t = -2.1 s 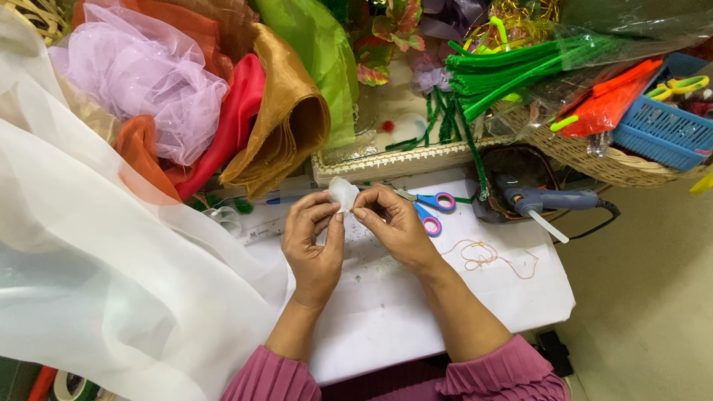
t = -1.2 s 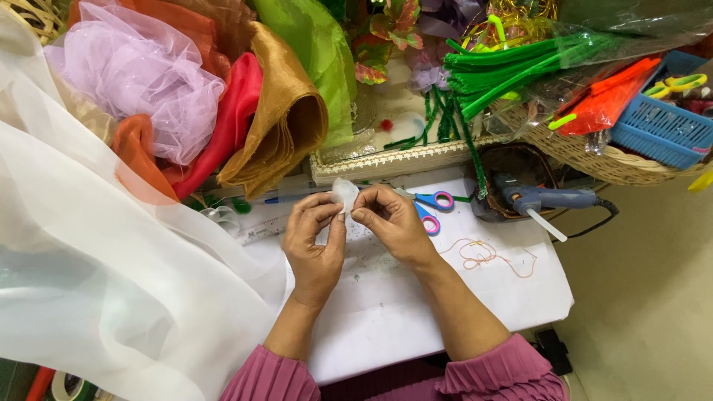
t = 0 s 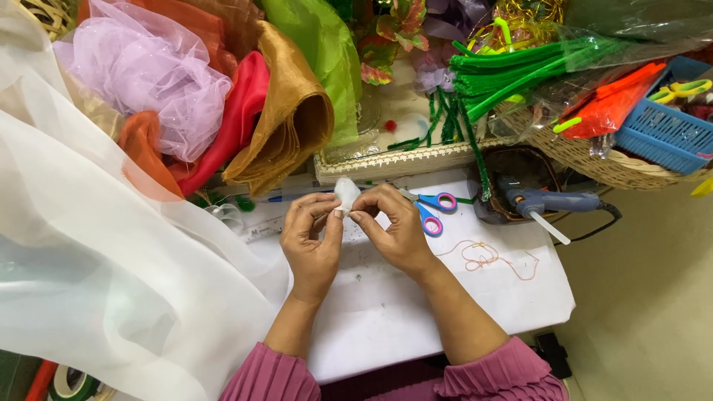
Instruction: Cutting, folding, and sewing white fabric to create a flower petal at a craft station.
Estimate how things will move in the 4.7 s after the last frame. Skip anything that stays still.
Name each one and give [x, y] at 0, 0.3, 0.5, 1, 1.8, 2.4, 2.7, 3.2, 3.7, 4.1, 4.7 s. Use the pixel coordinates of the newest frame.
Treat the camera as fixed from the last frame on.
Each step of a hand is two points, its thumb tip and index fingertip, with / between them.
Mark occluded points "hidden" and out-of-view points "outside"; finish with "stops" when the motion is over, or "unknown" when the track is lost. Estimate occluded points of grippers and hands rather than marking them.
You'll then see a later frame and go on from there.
left hand: [336, 211]/[339, 204] [336, 209]/[337, 203] [336, 210]/[337, 202] [338, 211]/[339, 204] [342, 210]/[342, 205] [338, 209]/[339, 206] [333, 206]/[334, 200] [342, 205]/[341, 195] [334, 203]/[324, 186] stops

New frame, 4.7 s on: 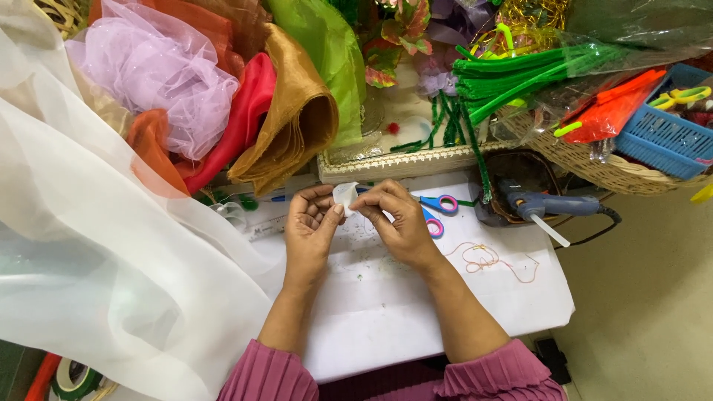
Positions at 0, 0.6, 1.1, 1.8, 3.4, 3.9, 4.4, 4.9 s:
sewing needle with white thread: hidden hidden hidden [366, 203] hidden [625, 226] hidden hidden
left hand: [342, 205]/[329, 187] [343, 207]/[328, 187] [339, 206]/[323, 188] [339, 208]/[323, 189] [327, 202]/[317, 188] [328, 202]/[318, 188] [335, 205]/[330, 181] [338, 205]/[326, 181]
right hand: [358, 204]/[352, 205] [358, 205]/[351, 204] [356, 207]/[353, 201] [386, 197]/[382, 202] unknown

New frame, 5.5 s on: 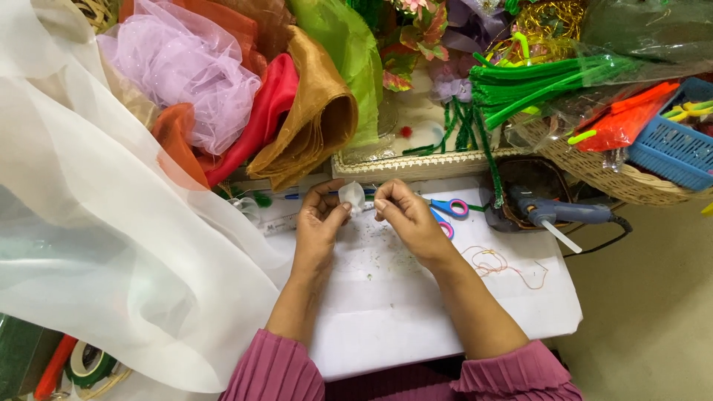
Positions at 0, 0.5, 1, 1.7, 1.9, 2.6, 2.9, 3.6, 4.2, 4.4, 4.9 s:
small white fabric petal: [352, 197] [372, 216] [376, 223] [378, 232] [370, 226] [373, 211] [378, 196] [376, 205] stops
sewing needle with white thread: [370, 206] [383, 202] [389, 205] [397, 203] [395, 199] [411, 196] [390, 214] hidden hidden hidden hidden
left hand: [350, 204]/[341, 182] [373, 212]/[378, 197] [375, 218]/[374, 214] [379, 220]/[385, 213] [366, 211]/[376, 202] [357, 210]/[372, 193] [388, 225]/[388, 213] [370, 210]/[373, 212] [366, 214]/[369, 212] [370, 221]/[372, 223] [322, 256]/[322, 254]
right hand: [378, 202]/[376, 209] [398, 189]/[396, 192] [401, 193]/[400, 198] [413, 193]/[412, 200] [414, 191]/[413, 198] [419, 196]/[418, 203] [390, 205]/[391, 211] [402, 191]/[394, 191] [548, 84]/[521, 69] [554, 61]/[529, 40] [597, 139]/[575, 125]

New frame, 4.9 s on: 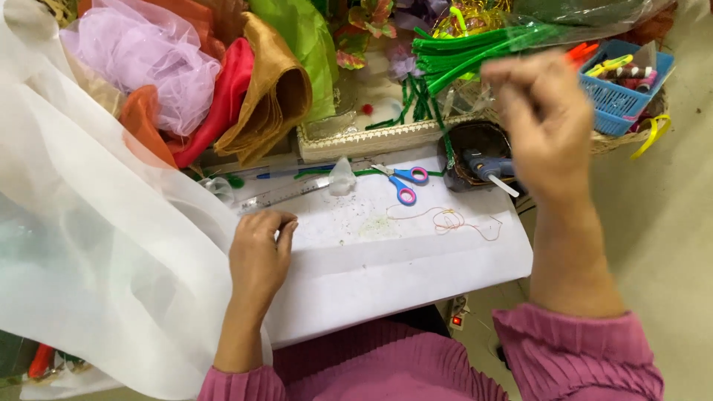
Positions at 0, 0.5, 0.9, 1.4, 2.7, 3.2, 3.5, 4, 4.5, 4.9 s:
sewing needle with white thread: hidden hidden hidden hidden hidden hidden [472, 190] [562, 200] [463, 184] [404, 175]
left hand: [294, 224]/[294, 223] [302, 214]/[304, 214] [290, 214]/[291, 213] [257, 229]/[260, 228] [347, 194]/[354, 177] [348, 191]/[350, 192] [303, 187]/[303, 188] [269, 193]/[267, 193] [314, 175]/[315, 175] [333, 173]/[336, 174]
right hand: [501, 84]/[482, 74] [377, 226]/[372, 218] [356, 219]/[354, 216] [357, 210]/[359, 209] [359, 188]/[360, 194] [367, 189]/[361, 194] [493, 174]/[515, 141] [668, 195]/[672, 200] [463, 166]/[458, 164] [340, 175]/[336, 179]

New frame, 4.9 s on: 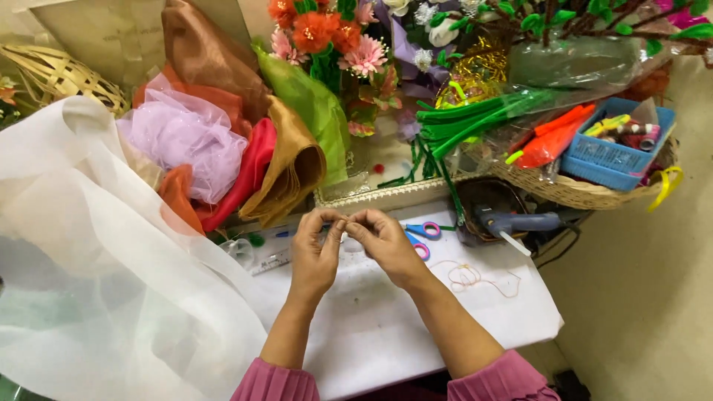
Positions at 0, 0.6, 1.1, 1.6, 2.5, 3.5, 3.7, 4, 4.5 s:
sewing needle with white thread: [411, 225] [346, 212] [356, 200] [354, 202] [331, 228] hidden hidden hidden hidden
left hand: [342, 222]/[345, 222] [336, 215]/[340, 218] [343, 222]/[339, 204] [346, 222]/[347, 220] [324, 212]/[331, 208] [343, 224]/[337, 230] stops
right hand: [349, 222]/[345, 226] [350, 210]/[349, 213] [356, 208]/[355, 212] [355, 210]/[354, 215] [337, 228]/[334, 230] [345, 215]/[344, 221] stops

